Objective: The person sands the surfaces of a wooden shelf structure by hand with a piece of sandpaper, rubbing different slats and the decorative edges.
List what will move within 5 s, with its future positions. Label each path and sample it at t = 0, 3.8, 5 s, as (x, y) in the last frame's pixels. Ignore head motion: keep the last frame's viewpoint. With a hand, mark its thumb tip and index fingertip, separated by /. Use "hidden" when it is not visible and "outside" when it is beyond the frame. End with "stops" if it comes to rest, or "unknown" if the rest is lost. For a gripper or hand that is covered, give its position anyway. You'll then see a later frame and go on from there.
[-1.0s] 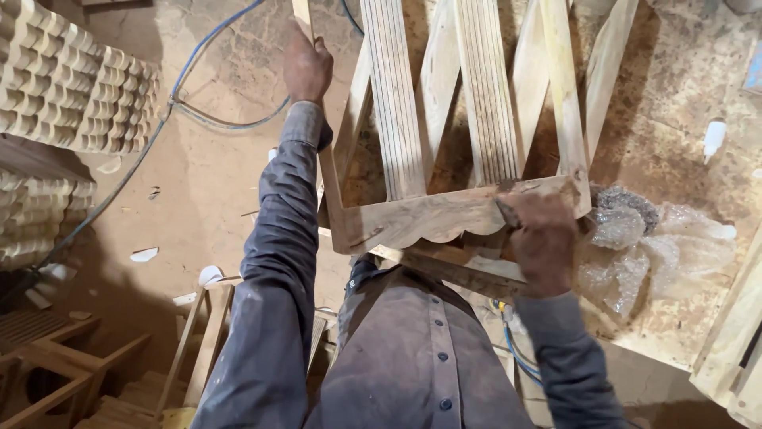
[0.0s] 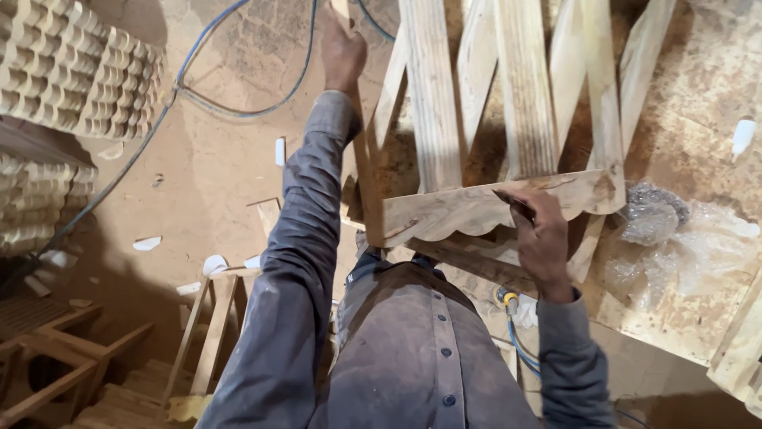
slatted wooden shelf frame with scalloped edge: (482, 89) (502, 132) (478, 22)
small dark sandpaper piece: (512, 201) (376, 237) outside
left hand: (354, 29)/outside (367, 44)/(360, 40) (627, 212)/(646, 192)
right hand: (512, 208)/(510, 190) (391, 263)/(380, 230) outside

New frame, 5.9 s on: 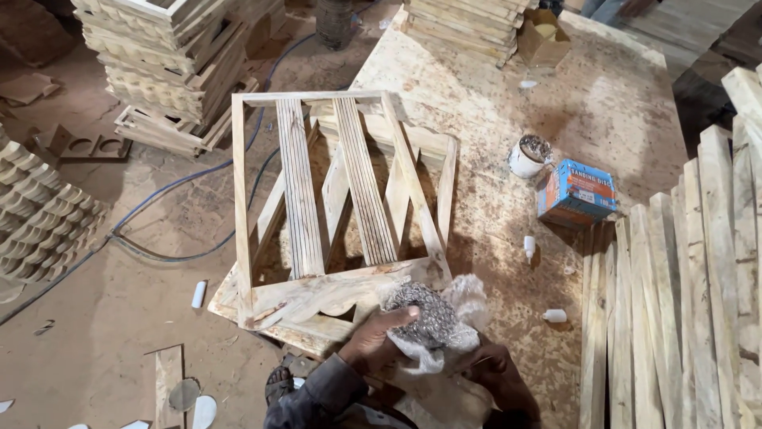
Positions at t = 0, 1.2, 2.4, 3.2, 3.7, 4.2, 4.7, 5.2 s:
small dark sandpaper piece: hidden hidden hidden (446, 275) (466, 299) (466, 298) (457, 311) (563, 342)
crumpled bubble wrap: (431, 322) (389, 268) (396, 284) (391, 296) (361, 289) (364, 295) (358, 295) (499, 299)
left hand: (410, 310)/(419, 300) (375, 319)/(414, 251) (406, 368)/(437, 284) (437, 347)/(449, 296) (419, 309)/(431, 273) (426, 317)/(430, 286) (436, 304)/(429, 279) (545, 304)/(547, 270)
right hand: (466, 371)/(458, 360) (412, 294)/(406, 269) (398, 325)/(404, 317) (453, 282)/(443, 281) (463, 302)/(466, 298) (461, 298)/(463, 297) (450, 312)/(452, 304) (554, 350)/(566, 343)

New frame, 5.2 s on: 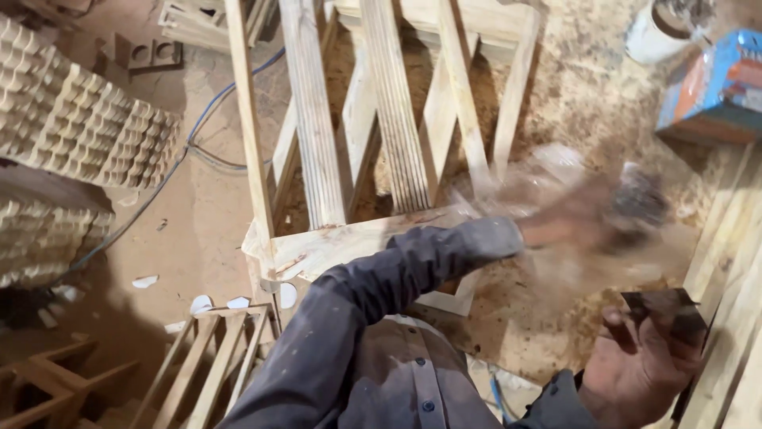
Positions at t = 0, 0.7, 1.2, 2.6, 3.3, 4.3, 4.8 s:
slatted wooden shelf frame with scalloped edge: (355, 107) (361, 108) (371, 109) (343, 159) (351, 160) (368, 165) (366, 164)
small dark sandpaper piece: (662, 312) (558, 274) (463, 307) (457, 241) (412, 301) (358, 281) (380, 262)
crumpled bubble wrap: (583, 209) (488, 187) stops
left hand: (647, 242)/(665, 188) (310, 166)/(337, 111) (378, 161)/(374, 129) (267, 197)/(262, 203) (267, 131)/(257, 108) (273, 141)/(265, 117) (275, 140)/(265, 116)
right hand: (644, 320)/(666, 314) (561, 284)/(564, 270) (463, 310)/(472, 294) (448, 245)/(463, 229) (416, 300)/(415, 291) (363, 285)/(356, 268) (389, 263)/(385, 254)

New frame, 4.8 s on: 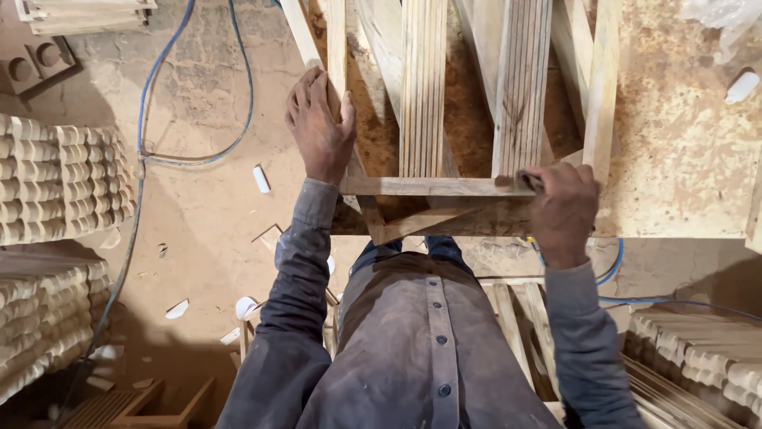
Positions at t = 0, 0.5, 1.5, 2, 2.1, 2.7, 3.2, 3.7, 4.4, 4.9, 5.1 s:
slatted wooden shelf frame with scalloped edge: (470, 81) (469, 87) (484, 65) (503, 41) outside (484, 15) (485, 31) outside outside (411, 11) outside
small dark sandpaper piece: (527, 181) (428, 195) (366, 196) (370, 189) (416, 177) (633, 121) outside outside outside outside hidden
left hand: (348, 99)/(324, 74) (346, 99)/(321, 74) (357, 92)/(345, 62) (365, 88)/(355, 56) (354, 65)/(338, 29) (512, 179)/(507, 166) (521, 199)/(518, 179) (552, 11)/outside (714, 18)/outside (470, 171)/(406, 114) (494, 144)/(437, 79)
right hand: (540, 177)/(530, 170) (434, 192)/(422, 182) (368, 201)/(357, 188) (366, 194)/(357, 185) (403, 195)/(386, 178) (621, 129)/(611, 109) outside outside outside outside outside

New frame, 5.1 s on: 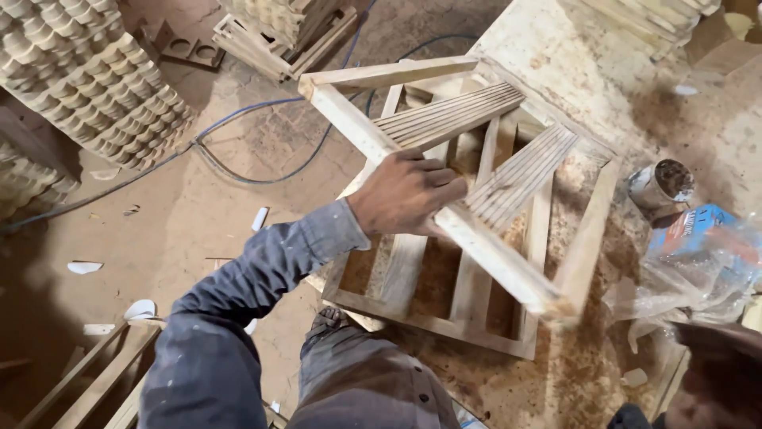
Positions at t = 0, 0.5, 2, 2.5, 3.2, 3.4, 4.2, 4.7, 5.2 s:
slatted wooden shelf frame with scalloped edge: (470, 161) (563, 138) (592, 162) (621, 168) (609, 158) (600, 148) (485, 140) (448, 153) (420, 182)
small dark sandpaper piece: outside outside (624, 286) (645, 277) (611, 231) (607, 253) (598, 304) (591, 305) (582, 295)
left hand: (458, 242)/(451, 193) (554, 179)/(596, 141) (555, 211)/(558, 200) (510, 174)/(508, 140) (502, 187)/(503, 166) (495, 197)/(492, 167) (513, 265)/(491, 228) (406, 272)/(394, 264) (282, 249)/(282, 243)
right hand: (691, 345)/(706, 321) outside (624, 280)/(625, 267) (645, 277)/(645, 261) (600, 232)/(603, 224) (520, 241)/(528, 214) (592, 301)/(595, 288) (582, 303)/(585, 293) (582, 287)/(578, 286)

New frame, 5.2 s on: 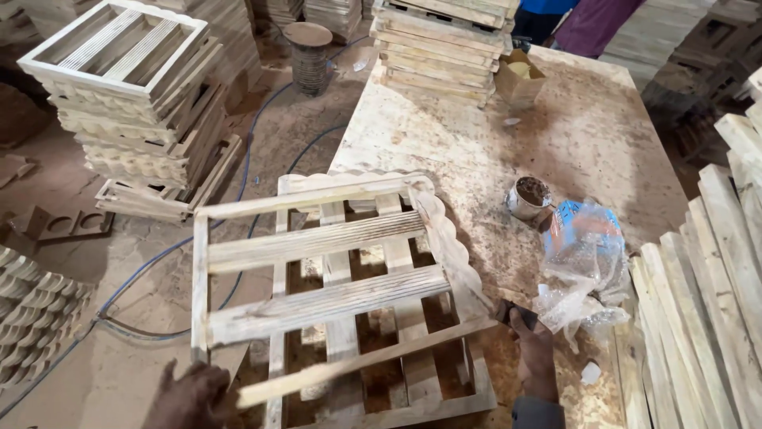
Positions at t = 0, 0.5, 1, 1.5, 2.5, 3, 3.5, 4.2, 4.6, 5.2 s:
slatted wooden shelf frame with scalloped edge: (339, 274) (333, 249) (322, 275) (371, 244) outside hidden hidden outside outside outside
small dark sandpaper piece: (517, 316) (479, 291) (483, 306) (578, 302) hidden hidden hidden outside outside outside
left hand: (221, 398)/(220, 391) (202, 350)/(198, 339) (147, 363)/(166, 360) (160, 321)/(178, 307) outside outside (594, 266)/(606, 243) outside outside outside
right hand: (513, 309)/(511, 309) (485, 287)/(477, 285) (487, 303)/(479, 296) (538, 290)/(540, 276) outside unknown

